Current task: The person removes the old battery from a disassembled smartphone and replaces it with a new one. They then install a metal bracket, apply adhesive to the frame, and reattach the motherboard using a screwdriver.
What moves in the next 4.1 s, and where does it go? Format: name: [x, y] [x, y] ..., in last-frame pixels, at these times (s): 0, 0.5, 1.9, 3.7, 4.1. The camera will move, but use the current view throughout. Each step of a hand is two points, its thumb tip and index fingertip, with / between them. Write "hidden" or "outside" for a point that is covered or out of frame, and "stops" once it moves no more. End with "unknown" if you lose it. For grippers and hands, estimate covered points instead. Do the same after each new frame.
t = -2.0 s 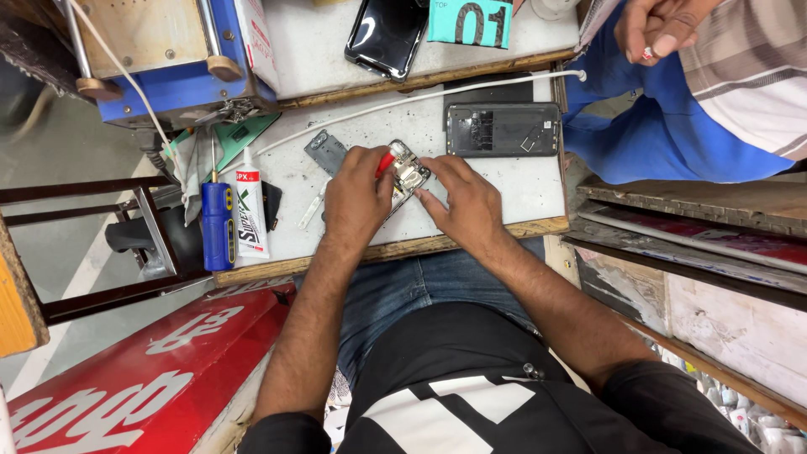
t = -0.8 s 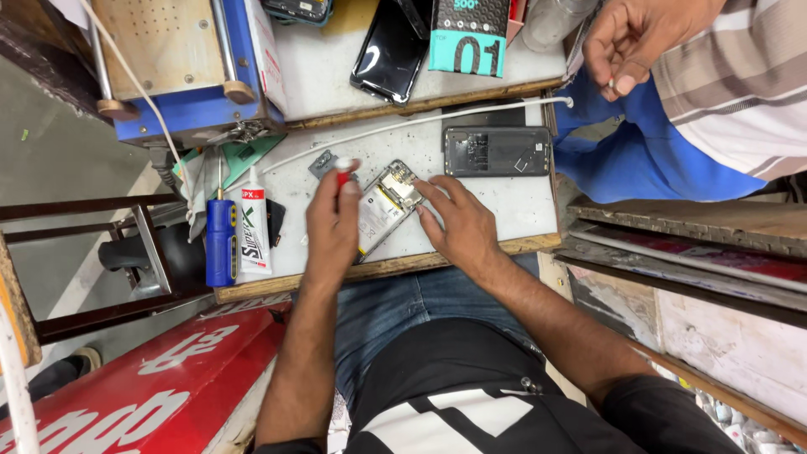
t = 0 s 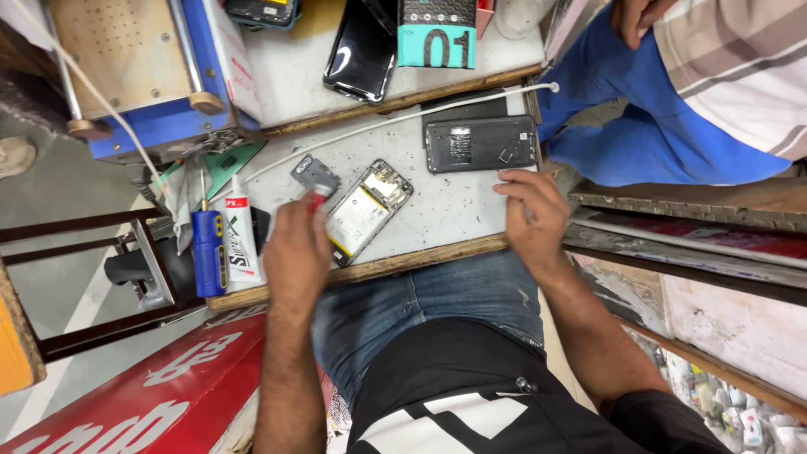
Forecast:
red precision screwdriver: [315, 203] hidden [276, 202] stops
dark motherboard cover bracket: [314, 175] [319, 175] [392, 180] stops
left hand: [320, 218]/[309, 191] [327, 200]/[305, 168] [400, 202]/[384, 177] unknown
right hand: [516, 190]/[501, 188] [520, 190]/[507, 181] [516, 190]/[502, 180] [449, 226]/[433, 222] [495, 191]/[484, 181]

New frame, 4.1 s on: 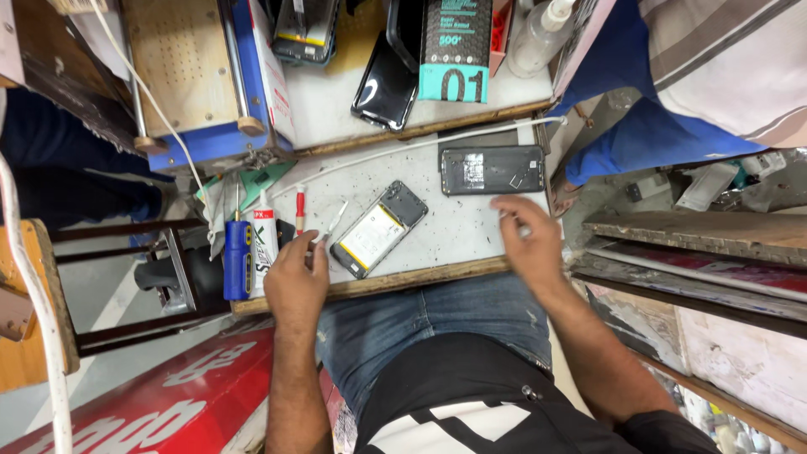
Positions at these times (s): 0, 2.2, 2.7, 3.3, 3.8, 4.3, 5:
red precision screwdriver: [300, 214] [300, 214] [300, 214] [300, 214] [300, 214] [301, 222] [373, 201]

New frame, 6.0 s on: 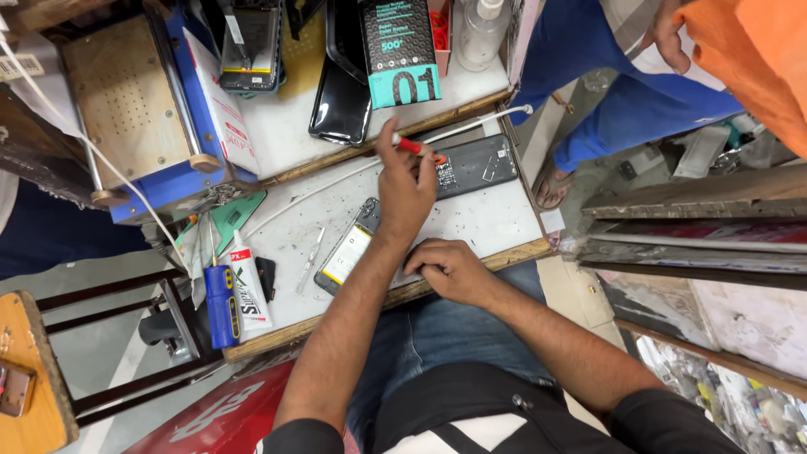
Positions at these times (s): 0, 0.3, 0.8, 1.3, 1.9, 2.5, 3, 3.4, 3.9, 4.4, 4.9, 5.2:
red precision screwdriver: [419, 150] [378, 192] [402, 226] [396, 229] [396, 232] [427, 220] [422, 222] [326, 223] [321, 217] [315, 216] stops
left hand: [426, 152]/[389, 114] [392, 195]/[344, 167] [414, 230]/[368, 204] [410, 232]/[363, 208] [410, 234]/[363, 212] [444, 226]/[400, 200] [431, 225]/[385, 206] [337, 222]/[288, 210] [334, 219]/[279, 200] [326, 216]/[271, 199] [328, 215]/[273, 198] [330, 220]/[267, 205]
right hand: [428, 267]/[411, 268] [441, 245]/[426, 246] [443, 237]/[438, 222] [444, 233]/[446, 224] [455, 222]/[456, 223] [469, 207]/[469, 227] [468, 206]/[456, 209] [434, 243]/[422, 228] [377, 257]/[371, 224] [379, 239]/[365, 214] [387, 233]/[368, 211] [397, 233]/[376, 211]

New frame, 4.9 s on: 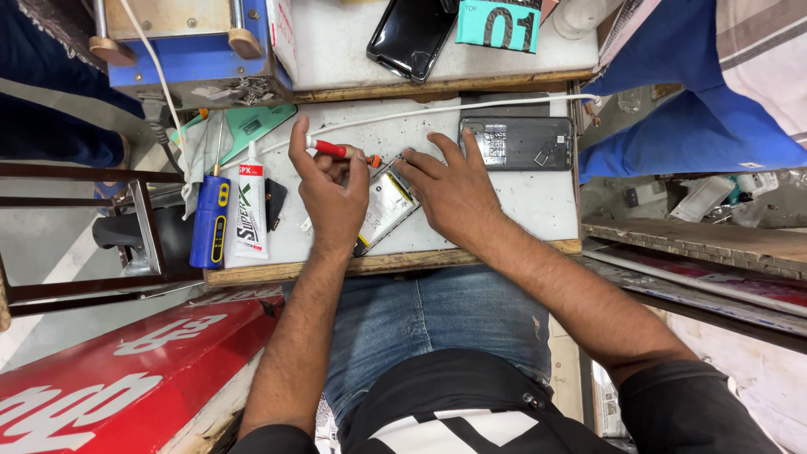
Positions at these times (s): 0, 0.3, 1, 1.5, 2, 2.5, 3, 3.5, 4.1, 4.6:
red precision screwdriver: [343, 151] [340, 155] [434, 167] [345, 160] [353, 187] [423, 209] [380, 211] [384, 194] [388, 175] [369, 166]
opened smartphone with exposed battery: [383, 206] [383, 206] [383, 206] [383, 206] [383, 206] [383, 206] [383, 206] [394, 207] [406, 213] [393, 203]
dark motherboard cover bracket: [402, 172] [402, 172] [402, 172] [402, 172] [402, 172] [402, 172] [402, 172] [420, 174] [430, 186] [454, 190]
left hand: [357, 154]/[303, 116] [360, 160]/[295, 122] [446, 177]/[446, 170] [362, 173]/[363, 164] [363, 198]/[348, 191] [408, 210]/[406, 205] [394, 228]/[369, 180] [396, 223]/[372, 170] [403, 184]/[391, 178] [390, 175]/[378, 169]
right hand: [413, 192]/[398, 162] [426, 195]/[410, 164] [531, 205]/[520, 190] [485, 210]/[476, 195] [473, 217]/[464, 203] [492, 201]/[483, 186] [476, 201]/[472, 174] [422, 206]/[434, 163] [441, 204]/[451, 181] [471, 199]/[472, 180]

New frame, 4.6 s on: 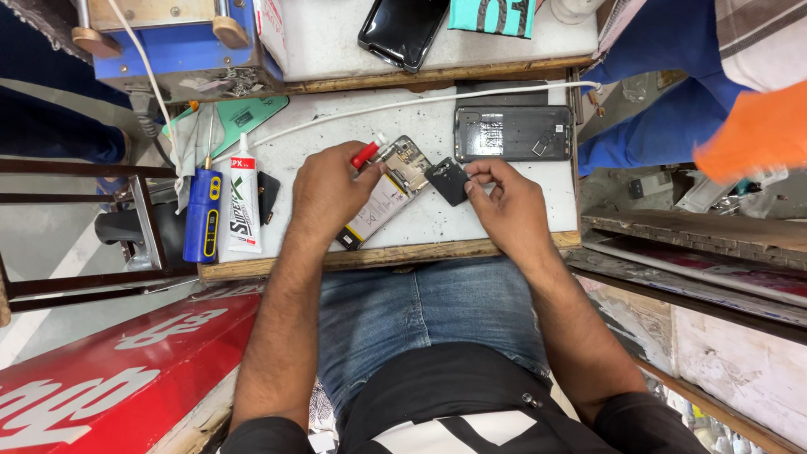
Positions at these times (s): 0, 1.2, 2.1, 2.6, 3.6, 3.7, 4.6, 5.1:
red precision screwdriver: [363, 156] [339, 160] [337, 162] [350, 169] [353, 164] [354, 164] [353, 160] [360, 159]
opened smartphone with exposed battery: [382, 193] [356, 200] [347, 203] [344, 203] [346, 199] [347, 200] [352, 197] [347, 191]
dark motherboard cover bracket: [449, 180] [420, 189] [420, 189] [420, 189] [420, 189] [420, 189] hidden hidden
left hand: [384, 166]/[372, 159] [367, 158]/[349, 167] [367, 158]/[345, 171] [375, 162]/[355, 169] [378, 163]/[366, 154] [381, 164]/[367, 154] [384, 168]/[368, 153] [387, 169]/[374, 138]
right hand: [467, 189]/[468, 170] [416, 191]/[420, 155] [421, 196]/[426, 161] [424, 191]/[429, 165] [430, 180]/[434, 154] [426, 183]/[425, 153] [420, 180]/[413, 160] [429, 168]/[415, 152]

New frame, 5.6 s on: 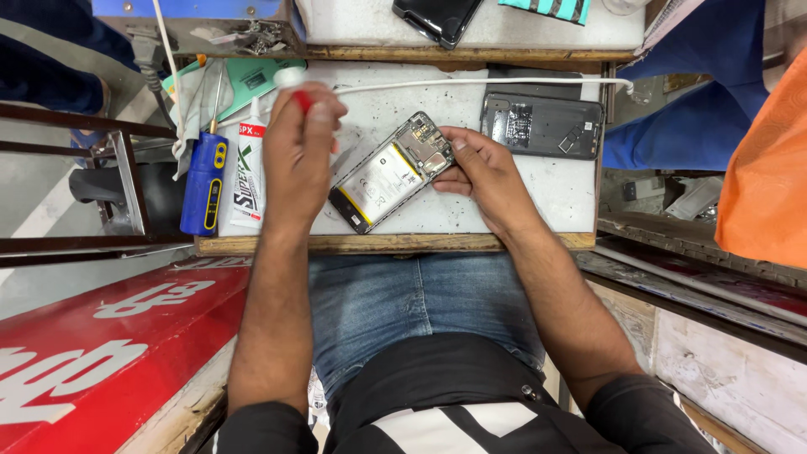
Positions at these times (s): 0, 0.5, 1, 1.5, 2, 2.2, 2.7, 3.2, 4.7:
red precision screwdriver: [306, 106] [397, 143] [402, 146] [367, 121] [446, 154] [443, 152] [451, 150] [448, 150] [365, 186]
opened smartphone with exposed battery: [391, 173] [394, 169] [394, 170] [399, 171] [397, 170] [395, 170] [387, 199] [383, 201] [376, 180]
smartphone motherboard: [425, 145] [429, 148] [429, 146] [422, 145] [418, 126] [420, 126] hidden hidden [400, 165]
left hand: [339, 111]/[343, 110] [423, 140]/[416, 135] [428, 141]/[419, 137] [398, 117]/[401, 116] [432, 166]/[447, 142] [433, 169]/[446, 142] [435, 182]/[452, 150] [433, 188]/[432, 157] [395, 200]/[378, 185]
right hand: [455, 141]/[436, 132] [456, 145]/[436, 133] [454, 146]/[436, 132] [456, 148]/[436, 132] [454, 156]/[434, 132] [452, 158]/[433, 132] [447, 158]/[430, 139] [439, 171]/[435, 125] [416, 165]/[421, 142]

